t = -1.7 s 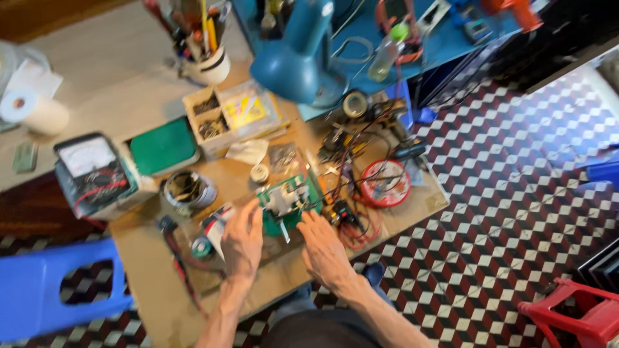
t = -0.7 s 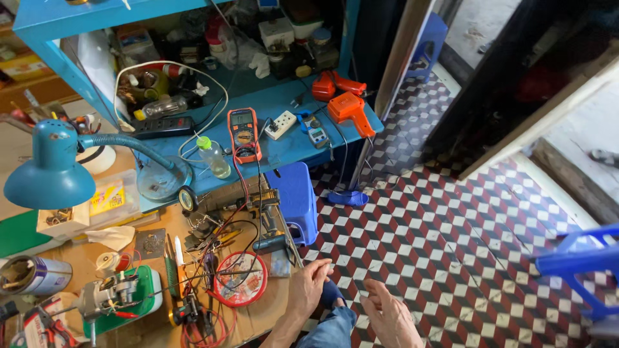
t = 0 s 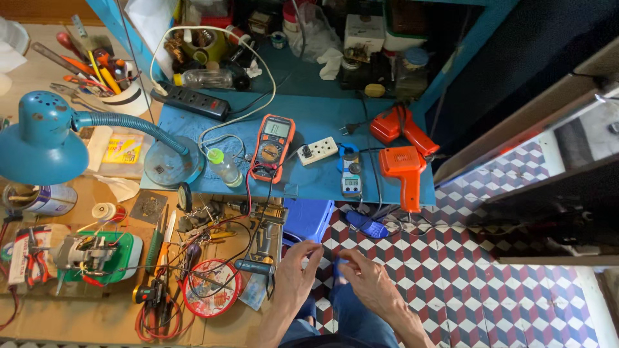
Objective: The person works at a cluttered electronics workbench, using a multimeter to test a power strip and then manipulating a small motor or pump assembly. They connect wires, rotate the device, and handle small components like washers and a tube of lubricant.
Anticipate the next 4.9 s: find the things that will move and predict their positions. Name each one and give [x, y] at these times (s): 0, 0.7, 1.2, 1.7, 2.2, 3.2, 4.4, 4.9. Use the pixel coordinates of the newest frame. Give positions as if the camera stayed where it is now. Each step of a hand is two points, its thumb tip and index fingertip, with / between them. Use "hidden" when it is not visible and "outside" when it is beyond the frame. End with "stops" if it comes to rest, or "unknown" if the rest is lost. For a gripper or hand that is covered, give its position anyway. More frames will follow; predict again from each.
white power strip: [317, 151] [317, 151] [317, 151] [317, 151] [305, 158] [313, 154] [316, 145] [316, 145]
black plug with cord: [306, 152] [306, 152] [306, 152] [306, 152] [301, 148] [302, 140] [242, 249] hidden
left hand: [319, 251]/[318, 244] [323, 183]/[314, 173] [331, 188]/[323, 178] [324, 179]/[311, 168] [324, 172]/[304, 156] [319, 173]/[304, 161] outside outside
right hand: [344, 266]/[343, 255] [345, 212]/[341, 208] [359, 208]/[356, 206] [343, 171]/[341, 168] [305, 152]/[315, 147] [304, 141]/[316, 134] outside [109, 304]/[119, 292]

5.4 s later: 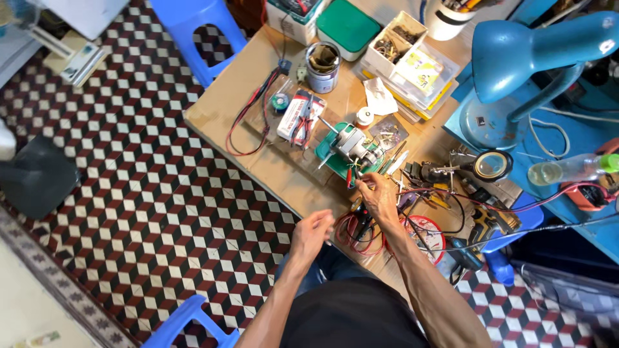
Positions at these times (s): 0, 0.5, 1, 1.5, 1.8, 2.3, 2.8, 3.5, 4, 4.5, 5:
red alligator clip lead: [349, 177] [347, 176] [345, 178] [376, 188] [373, 176] stops
left hand: [330, 217]/[330, 212] [349, 179]/[349, 180] [348, 178]/[348, 184] [371, 194]/[368, 193] [345, 199]/[346, 195] [308, 123]/[312, 114] [314, 124]/[321, 115] [316, 116]/[316, 116] [312, 124]/[324, 108] [318, 122]/[320, 119] [317, 123]/[319, 119]
right hand: [357, 180]/[362, 178] [352, 179]/[358, 179] [352, 181]/[358, 183] [377, 193]/[380, 201] [408, 188]/[427, 192] [341, 221]/[361, 229] [317, 229]/[335, 240] [313, 221]/[331, 233] [307, 224]/[324, 237] [307, 211]/[324, 223] [326, 145]/[348, 126]

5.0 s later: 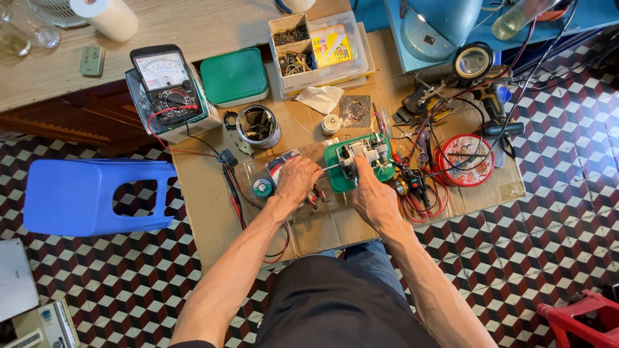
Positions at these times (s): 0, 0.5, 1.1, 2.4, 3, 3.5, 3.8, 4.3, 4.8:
left hand: [321, 175]/[318, 171] [320, 174]/[315, 169] [321, 173]/[316, 171] [316, 176]/[312, 173] [315, 177]/[311, 172] [316, 176]/[313, 173] [316, 176]/[311, 173] [352, 186]/[337, 141] [355, 180]/[351, 142]
right hand: [360, 188]/[358, 157] [359, 188]/[359, 155] [357, 187]/[357, 156] [359, 191]/[359, 161] [360, 193]/[359, 160] [359, 191]/[359, 161] [359, 192]/[359, 161] [388, 239]/[389, 212] [401, 263]/[405, 241]

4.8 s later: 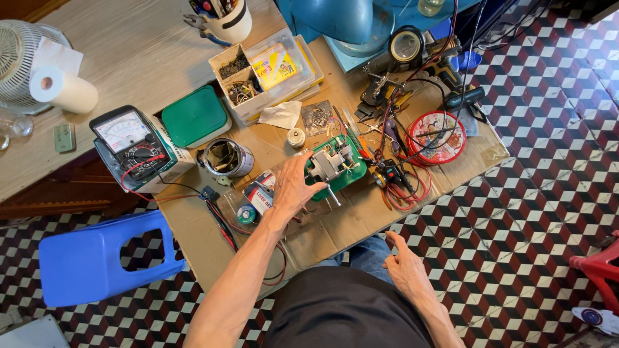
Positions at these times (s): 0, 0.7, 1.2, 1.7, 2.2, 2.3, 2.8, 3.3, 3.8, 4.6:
grey metal fan motor: [330, 162] [331, 159] [330, 162] [335, 166] [342, 172] [344, 177] [329, 189] [326, 189] [333, 194] [341, 202]
left hand: [325, 187]/[311, 152] [331, 172]/[313, 148] [337, 177]/[316, 153] [339, 172]/[319, 163] [350, 195]/[321, 156] [351, 199]/[325, 156] [346, 210]/[311, 170] [347, 214]/[303, 177] [346, 219]/[310, 182] [312, 205]/[341, 198]
right hand: [391, 256]/[392, 234] [394, 245]/[398, 222] [391, 239]/[393, 219] [391, 239]/[393, 223] [389, 242]/[389, 225] [387, 244]/[387, 227] [380, 250]/[380, 233] [378, 250]/[379, 233] [378, 251]/[379, 234] [391, 204]/[363, 194]

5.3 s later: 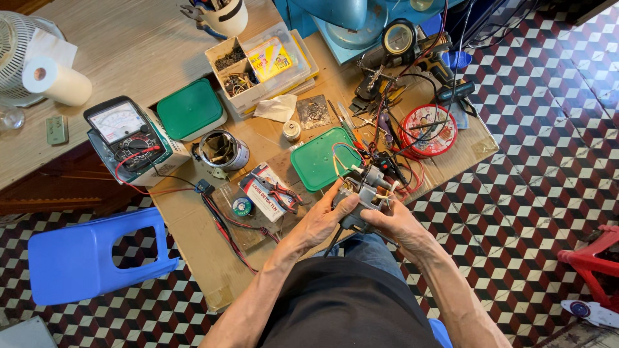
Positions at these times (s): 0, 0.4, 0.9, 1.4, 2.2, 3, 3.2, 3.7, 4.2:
grey metal fan motor: [364, 196] [358, 194] [341, 180] [346, 178] [355, 176] [353, 176] [355, 175] [399, 192] [471, 208]
left hand: [353, 200]/[343, 178] [354, 216]/[349, 174] [360, 204]/[316, 156] [364, 197]/[317, 146] [373, 201]/[322, 150] [369, 197]/[319, 150] [358, 199]/[321, 153] [404, 220]/[371, 160] [485, 248]/[475, 185]
right hand: [367, 216]/[365, 193] [362, 225]/[368, 179] [374, 211]/[383, 189] [342, 196]/[345, 192] [357, 188]/[363, 167] [352, 184]/[357, 170] [351, 185]/[359, 168] [404, 199]/[417, 188] [485, 216]/[493, 219]

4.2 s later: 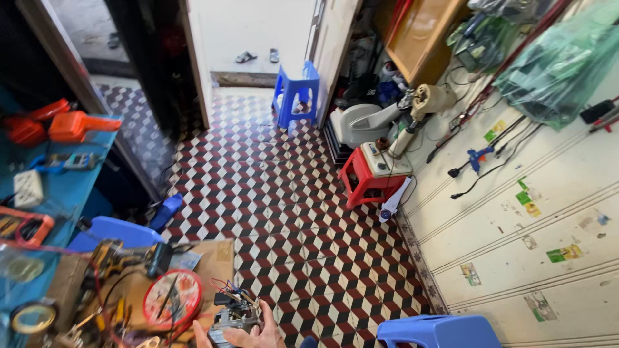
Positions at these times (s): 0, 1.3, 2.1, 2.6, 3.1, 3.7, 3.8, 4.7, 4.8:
grey metal fan motor: [236, 319] [319, 140] [324, 88] [336, 75] [336, 58] [341, 57] [341, 58] [323, 69] [327, 66]
grey table fan base with neck: [366, 124] [366, 124] [372, 122] [373, 123] [366, 110] [345, 111] [342, 112] [332, 105] [328, 107]
left hand: [276, 321]/[218, 306] [326, 146]/[301, 141] [329, 86]/[314, 87] [340, 71]/[327, 73] [340, 54]/[331, 57] [344, 53]/[337, 57] [343, 54]/[336, 58] [325, 66]/[317, 66] [329, 63]/[322, 64]
right hand: [239, 321]/[262, 294] [343, 131]/[338, 141] [398, 93]/[401, 110] [405, 93]/[405, 104] [394, 73]/[396, 83] [380, 68]/[380, 80] [378, 68]/[378, 81] [374, 55]/[366, 60] [372, 66]/[368, 69]

